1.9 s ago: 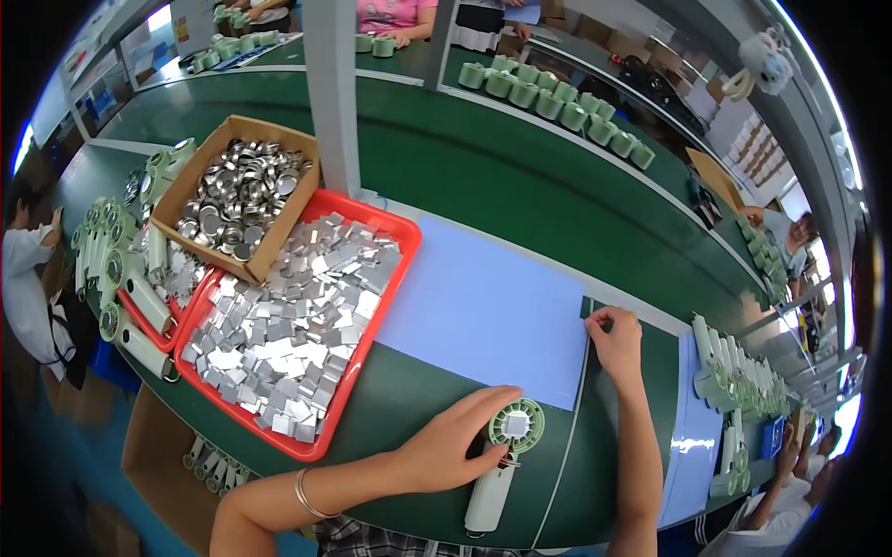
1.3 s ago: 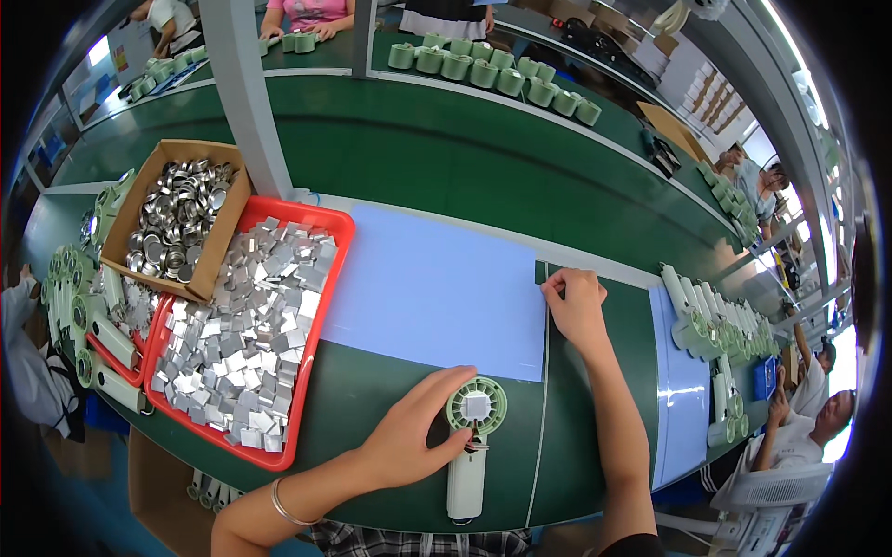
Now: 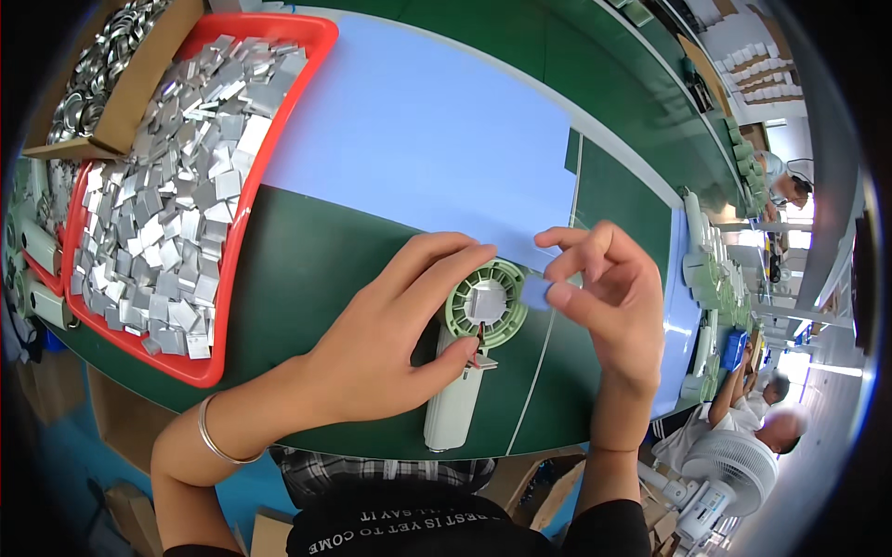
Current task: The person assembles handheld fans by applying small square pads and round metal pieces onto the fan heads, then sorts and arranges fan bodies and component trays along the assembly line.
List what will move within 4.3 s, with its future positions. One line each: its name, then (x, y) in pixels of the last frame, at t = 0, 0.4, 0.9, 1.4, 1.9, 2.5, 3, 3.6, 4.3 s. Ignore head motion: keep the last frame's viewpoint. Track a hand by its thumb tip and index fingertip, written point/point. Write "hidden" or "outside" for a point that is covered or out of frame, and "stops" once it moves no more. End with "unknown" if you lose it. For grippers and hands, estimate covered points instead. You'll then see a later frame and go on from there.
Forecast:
pale green handheld fan: (463, 365) (462, 374) (458, 374) (455, 378) (477, 352) (489, 351) stops
small blue square pad: (537, 292) (484, 325) (485, 308) (485, 308) (477, 300) stops
large blue sheet: (676, 320) (676, 320) (676, 320) (676, 320) (676, 320) (676, 320) (665, 341) (713, 357) (820, 217)
left hand: (461, 347)/(489, 257) (461, 348)/(490, 256) (461, 349)/(488, 258) (455, 351)/(484, 260) (413, 329)/(433, 241) (405, 307)/(410, 217) (412, 315)/(424, 224) (417, 325)/(430, 228) (432, 325)/(437, 219)
right hand: (548, 296)/(592, 273) (503, 325)/(552, 318) (509, 311)/(545, 308) (507, 308)/(541, 308) (544, 304)/(578, 269) (627, 389)/(652, 388) (642, 411)/(633, 421) (749, 416)/(746, 415) unknown

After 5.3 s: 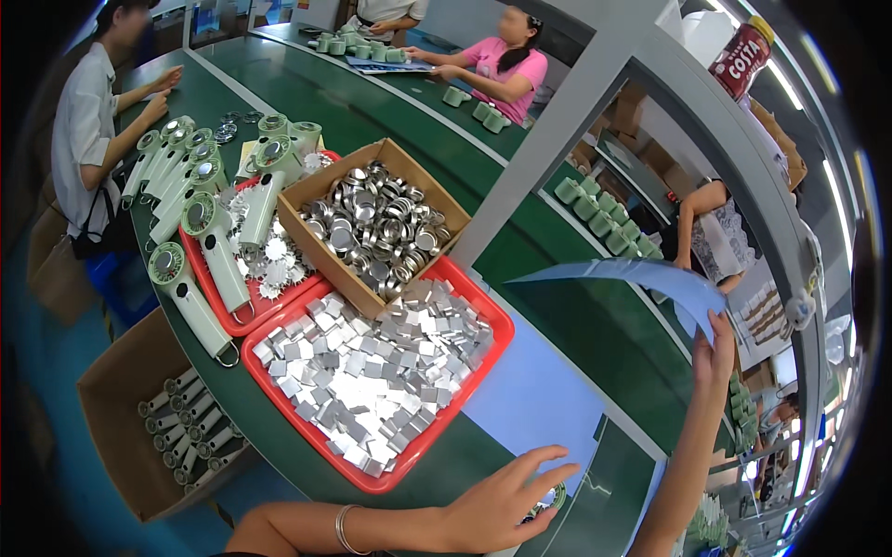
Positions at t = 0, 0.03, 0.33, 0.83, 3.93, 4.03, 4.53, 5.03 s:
pale green handheld fan: (546, 501) (546, 501) (546, 501) (546, 501) (546, 501) (546, 501) (514, 520) (518, 519)
large blue sheet: (641, 276) (638, 270) (569, 304) (568, 264) hidden hidden hidden hidden
left hand: (554, 510)/(576, 465) (554, 510)/(576, 464) (561, 506)/(581, 462) (557, 506)/(573, 462) (515, 527)/(560, 480) (526, 506)/(572, 463) (508, 519)/(542, 468) (510, 518)/(548, 479)
right hand: (708, 315)/(707, 304) (705, 309)/(705, 299) (647, 349)/(648, 346) (625, 308)/(632, 289) outside/(656, 556) (630, 547)/(642, 536) (591, 444)/(595, 439) (564, 503)/(574, 484)

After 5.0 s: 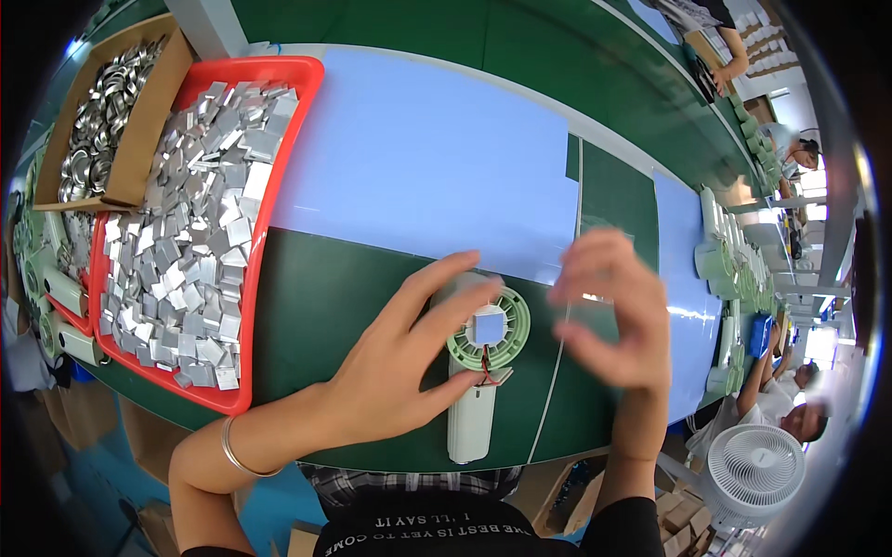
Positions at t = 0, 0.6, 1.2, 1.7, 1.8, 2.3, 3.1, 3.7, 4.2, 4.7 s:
pale green handheld fan: (477, 373) (478, 373) (478, 377) (479, 382) (475, 382) (485, 388) (493, 382) (489, 385) (485, 380) (481, 376)
left hand: (467, 372)/(494, 294) (474, 383)/(489, 368) (487, 381)/(505, 360) (490, 376)/(479, 359) (488, 377)/(479, 355) (495, 381)/(497, 286) (500, 368)/(493, 288) (484, 370)/(492, 287) (476, 370)/(477, 286) (474, 376)/(471, 286)
right hand: (552, 322)/(556, 288) (515, 393)/(521, 384) (517, 394)/(517, 375) (509, 368)/(508, 353) (510, 363)/(508, 347) (533, 344)/(526, 321) (522, 344)/(546, 323) (495, 336)/(524, 327) (500, 338)/(528, 319) (582, 191)/(586, 186)

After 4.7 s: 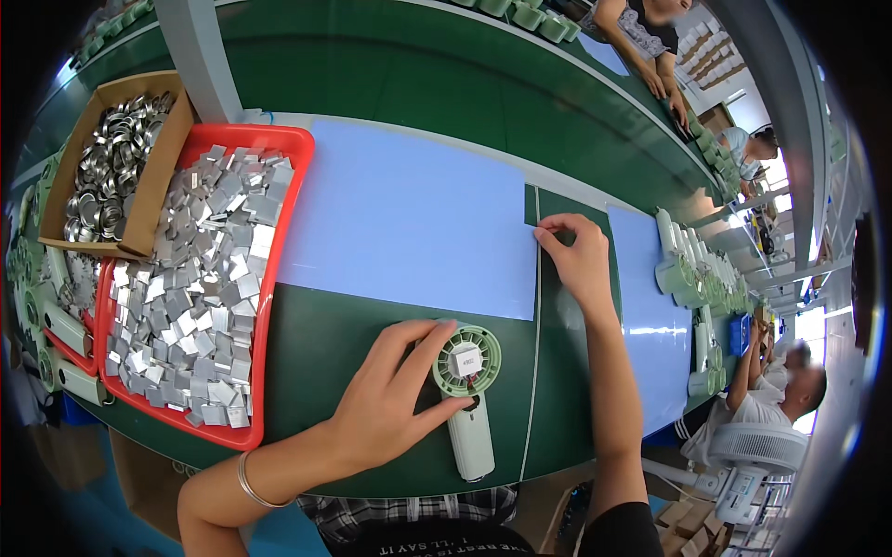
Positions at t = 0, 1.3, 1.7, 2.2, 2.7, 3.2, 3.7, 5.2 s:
small blue square pad: (531, 234) (519, 254) (505, 357) (469, 370) (475, 364) stops
right hand: (543, 233)/(546, 228) (528, 256)/(543, 240) (515, 360)/(554, 327) (490, 376)/(523, 357) (494, 367)/(527, 349) (494, 367)/(524, 355) (505, 360)/(523, 343) (479, 371)/(483, 304)

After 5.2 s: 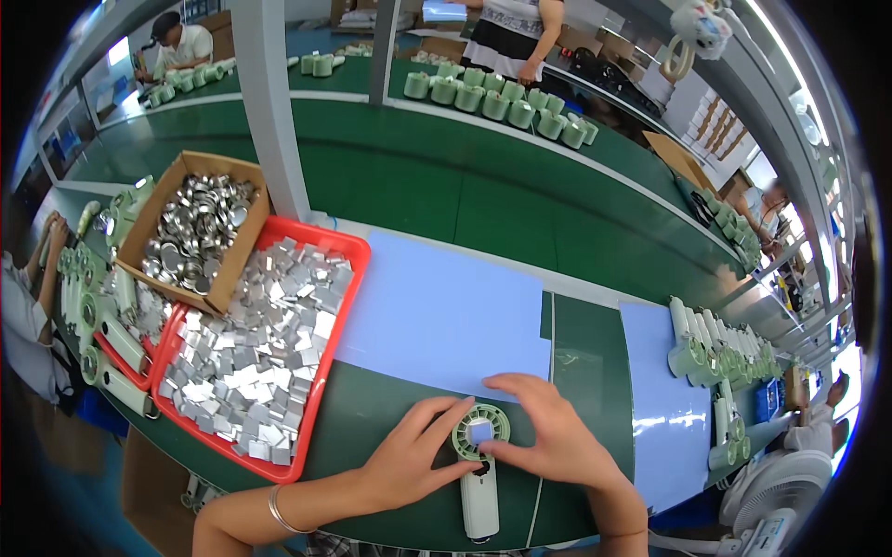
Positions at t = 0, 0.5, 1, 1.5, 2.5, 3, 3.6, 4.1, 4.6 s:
pale green handheld fan: (479, 471) (479, 466) (475, 466) (473, 466) (472, 459) (478, 453) (474, 478) (474, 478) (480, 453)
round metal cap: hidden hidden hidden hidden hidden (192, 245) (421, 388) (489, 458) (495, 424)
left hand: (476, 467)/(470, 398) (450, 442)/(469, 376) (227, 371)/(224, 346) (139, 324)/(138, 303) (180, 251)/(169, 252) (199, 261)/(189, 252) (393, 384)/(408, 378) (486, 459)/(502, 450) (489, 516)/(495, 494)
right hand: (490, 440)/(495, 385) (485, 458)/(484, 381) (488, 457)/(486, 383) (507, 461)/(502, 389) (517, 447)/(511, 393) (522, 438)/(515, 388) (504, 462)/(510, 433) (497, 477)/(498, 451) (502, 441)/(497, 413)

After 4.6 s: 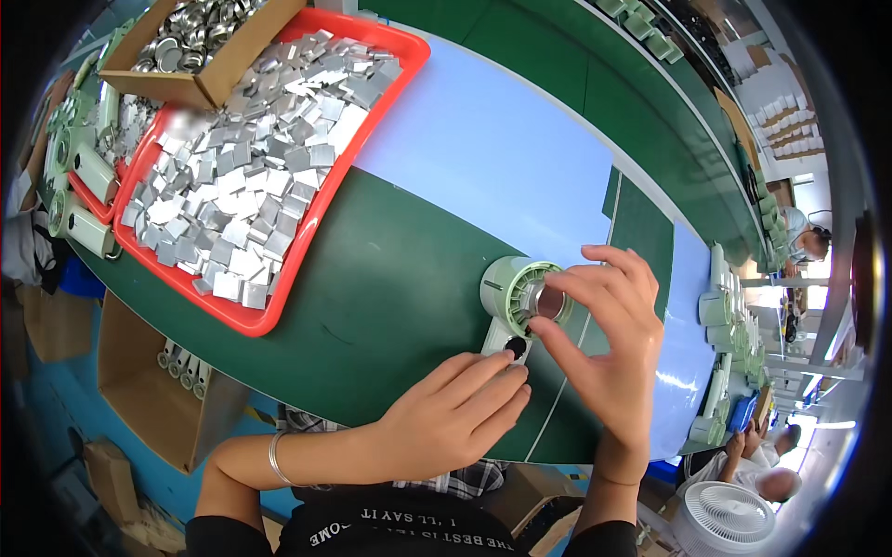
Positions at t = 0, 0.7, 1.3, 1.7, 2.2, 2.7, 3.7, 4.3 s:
pale green handheld fan: (510, 334) (515, 344) (503, 318) (331, 258) (25, 222) (34, 198) (46, 155) (46, 155)
round metal cap: (549, 299) (550, 306) (45, 138) stops
left hand: (501, 418)/(518, 392) (498, 418)/(510, 397) (469, 374)/(482, 330) (315, 321)/(289, 245) (40, 234)/(30, 229) (47, 198)/(43, 209) (33, 177)/(38, 177) (39, 187)/(41, 179)
right hand: (548, 325)/(559, 285) (538, 325)/(554, 294) (536, 306)/(569, 242) (511, 310)/(545, 238) (444, 361)/(448, 312) (390, 401)/(372, 352) (402, 415)/(390, 371) (414, 360)/(434, 321)

